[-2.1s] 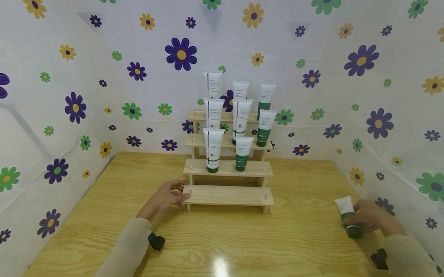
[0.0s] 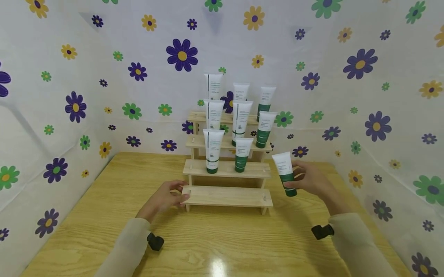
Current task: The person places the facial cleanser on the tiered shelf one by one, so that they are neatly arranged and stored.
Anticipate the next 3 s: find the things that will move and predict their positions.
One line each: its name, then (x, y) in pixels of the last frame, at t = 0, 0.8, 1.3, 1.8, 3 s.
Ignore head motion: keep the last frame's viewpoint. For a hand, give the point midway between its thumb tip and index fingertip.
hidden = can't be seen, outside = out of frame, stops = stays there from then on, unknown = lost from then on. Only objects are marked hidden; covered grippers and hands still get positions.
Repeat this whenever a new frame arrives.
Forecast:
white and green facial cleanser tube: (286, 174) (262, 175) (248, 178) (237, 180) (227, 183)
right hand: (283, 174) (261, 175) (247, 176) (236, 179) (226, 183)

